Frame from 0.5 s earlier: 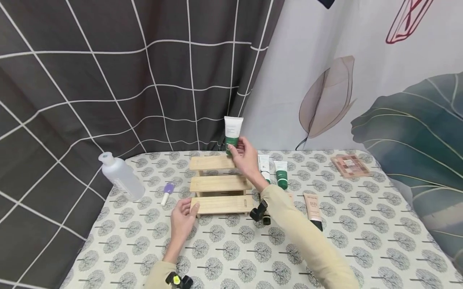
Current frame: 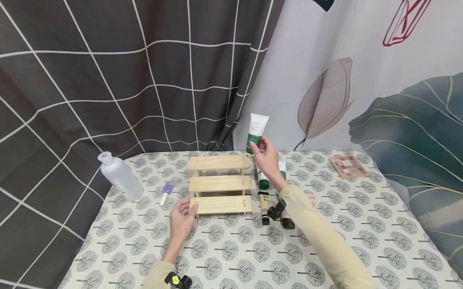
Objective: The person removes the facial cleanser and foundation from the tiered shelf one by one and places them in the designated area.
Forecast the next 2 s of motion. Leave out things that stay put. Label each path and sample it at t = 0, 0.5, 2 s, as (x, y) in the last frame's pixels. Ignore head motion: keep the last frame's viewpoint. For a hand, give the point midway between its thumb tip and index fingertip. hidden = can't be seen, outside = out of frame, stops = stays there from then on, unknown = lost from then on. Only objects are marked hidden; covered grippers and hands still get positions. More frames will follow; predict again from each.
white and green facial cleanser tube: (256, 132) (281, 129) (299, 169)
right hand: (256, 141) (281, 139) (306, 175)

